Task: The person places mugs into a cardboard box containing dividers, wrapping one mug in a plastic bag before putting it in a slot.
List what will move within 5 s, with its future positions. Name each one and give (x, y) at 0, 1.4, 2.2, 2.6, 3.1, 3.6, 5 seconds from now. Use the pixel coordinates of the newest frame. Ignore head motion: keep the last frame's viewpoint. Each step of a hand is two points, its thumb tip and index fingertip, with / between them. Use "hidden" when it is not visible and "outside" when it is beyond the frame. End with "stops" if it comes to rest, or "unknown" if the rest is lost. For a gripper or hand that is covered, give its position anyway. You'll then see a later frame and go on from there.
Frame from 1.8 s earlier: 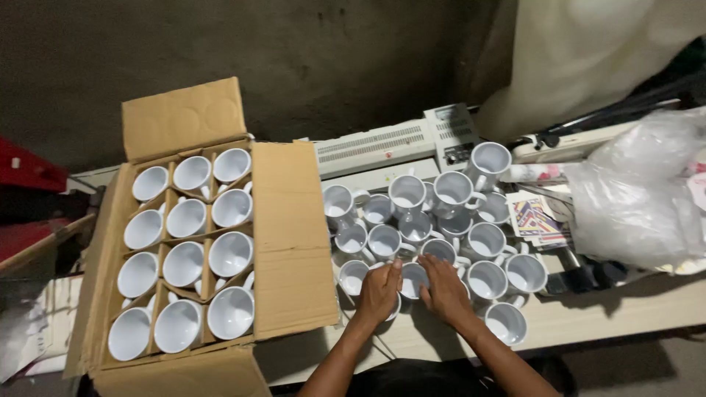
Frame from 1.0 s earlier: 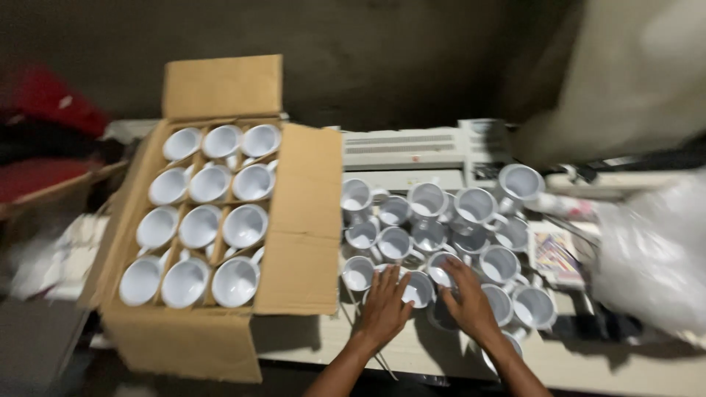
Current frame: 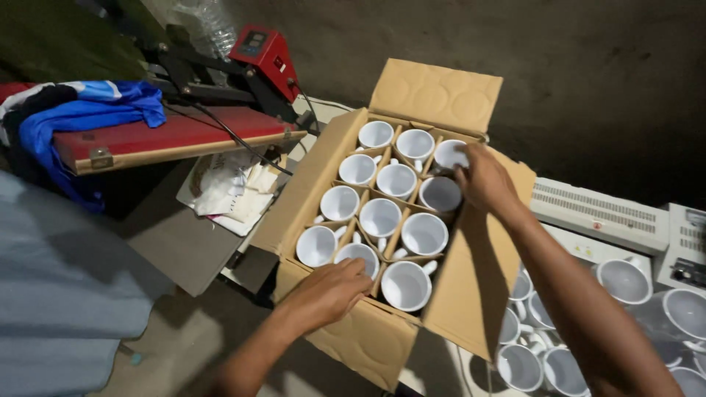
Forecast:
cardboard divider tray filled with white mugs: (386, 207) (384, 210) (385, 212) (392, 208) (384, 203) (374, 198) (381, 210)
left hand: (365, 298)/(365, 291) (343, 282)/(332, 279) (351, 322)/(348, 304) (349, 321)/(348, 302) (351, 320)/(348, 301) (358, 323)/(343, 323) (304, 268)/(340, 249)
right hand: (456, 168)/(459, 149) (371, 311)/(373, 306) (371, 315)/(381, 309) (380, 303)/(384, 298) (366, 295)/(377, 293) (384, 262)/(373, 249) (421, 141)/(434, 134)

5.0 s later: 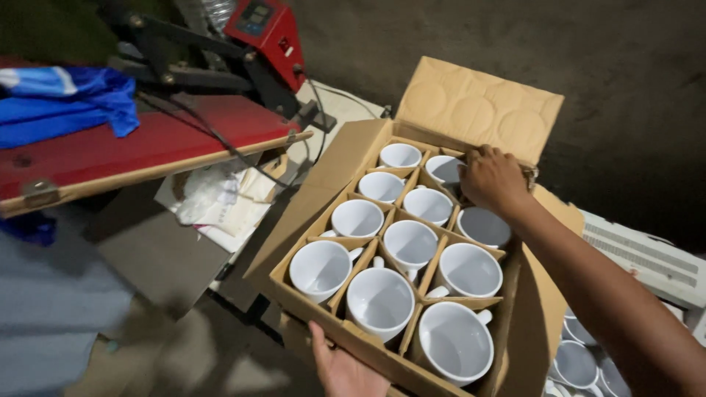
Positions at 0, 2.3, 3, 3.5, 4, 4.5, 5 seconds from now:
cardboard divider tray filled with white mugs: (406, 254) (584, 271) outside outside outside outside (695, 276)
right hand: (459, 170)/(474, 162) outside outside outside outside outside outside

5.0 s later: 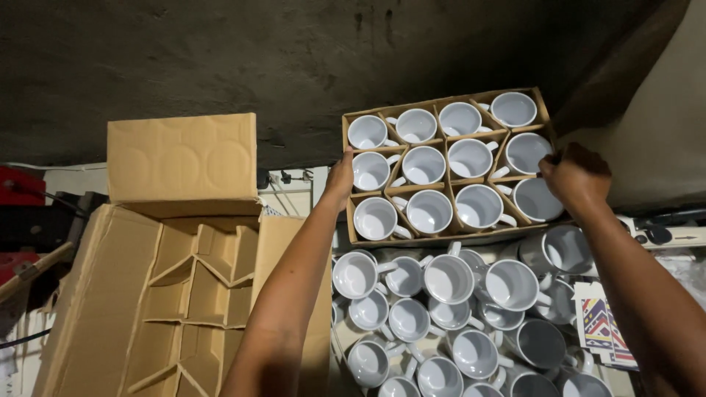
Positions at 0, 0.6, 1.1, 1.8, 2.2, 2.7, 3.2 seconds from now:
cardboard divider tray filled with white mugs: (447, 167) (445, 167) (445, 168) (447, 171) (432, 162) stops
empty cardboard divider tray: (199, 314) (199, 314) (199, 314) (199, 314) (199, 314) (199, 314) (217, 301)
left hand: (348, 148)/(353, 155) (346, 152)/(351, 155) (345, 154)/(350, 161) (351, 144)/(339, 147) (337, 173)/(332, 156) outside outside
right hand: (544, 159)/(562, 159) (541, 164)/(554, 160) (543, 165)/(556, 161) (544, 160)/(556, 167) (496, 175)/(509, 153) outside/(232, 377) outside

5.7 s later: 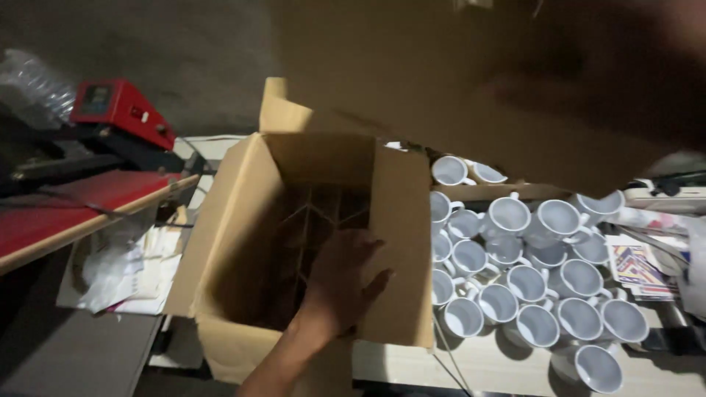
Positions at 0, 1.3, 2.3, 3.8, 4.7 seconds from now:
empty cardboard divider tray: (485, 88) (543, 93) (475, 109) stops
left hand: (389, 275)/(381, 243) (413, 292)/(400, 259) (286, 301)/(275, 294) (256, 292)/(252, 297) (258, 295)/(255, 306)
right hand: (562, 60)/(535, 40) (564, 181)/(552, 163) (337, 233)/(333, 223) (341, 323)/(337, 316) (295, 305)/(294, 297)

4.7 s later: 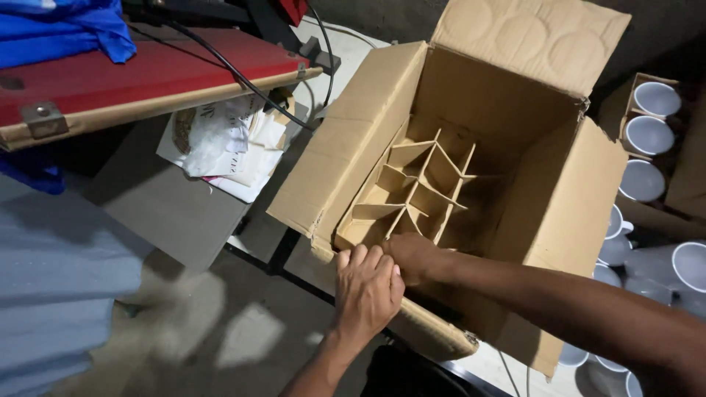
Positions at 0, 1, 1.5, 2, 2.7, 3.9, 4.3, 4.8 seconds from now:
empty cardboard divider tray: (417, 198) (433, 215) (622, 179) outside outside outside stops
large open cardboard box: (447, 187) (447, 187) (447, 187) (447, 187) (447, 187) (410, 174) (410, 158) (410, 158)
left hand: (397, 266)/(386, 274) (411, 274)/(385, 251) (424, 282)/(409, 244) (390, 266)/(362, 259) outside (551, 232)/(565, 207) (687, 319)/(686, 282) (627, 394)/(621, 375)
right hand: (396, 275)/(396, 264) (455, 227)/(446, 172) unknown

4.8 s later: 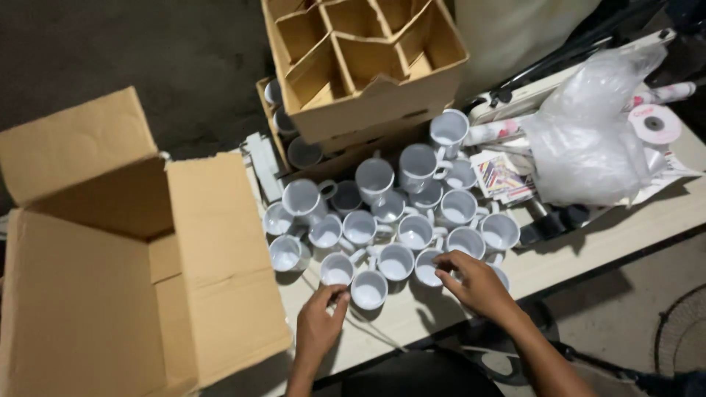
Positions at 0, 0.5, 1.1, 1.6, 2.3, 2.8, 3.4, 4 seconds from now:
small clear plastic bag: (612, 79) (612, 79) (612, 79) (637, 69) (634, 61) (420, 198) (390, 192) (413, 199)
left hand: (350, 298)/(345, 286) (402, 264)/(395, 252) (403, 200)/(396, 184) (410, 211)/(404, 198) (410, 216)/(406, 198) (409, 188)/(408, 180) (334, 200)/(334, 191) (363, 219)/(360, 209)
right hand: (438, 273)/(436, 260) (453, 159)/(454, 147) (485, 156)/(487, 143) (619, 87)/(646, 67) (671, 43)/(674, 40) (436, 196)/(432, 184) (460, 175)/(453, 188) (474, 170)/(464, 175)

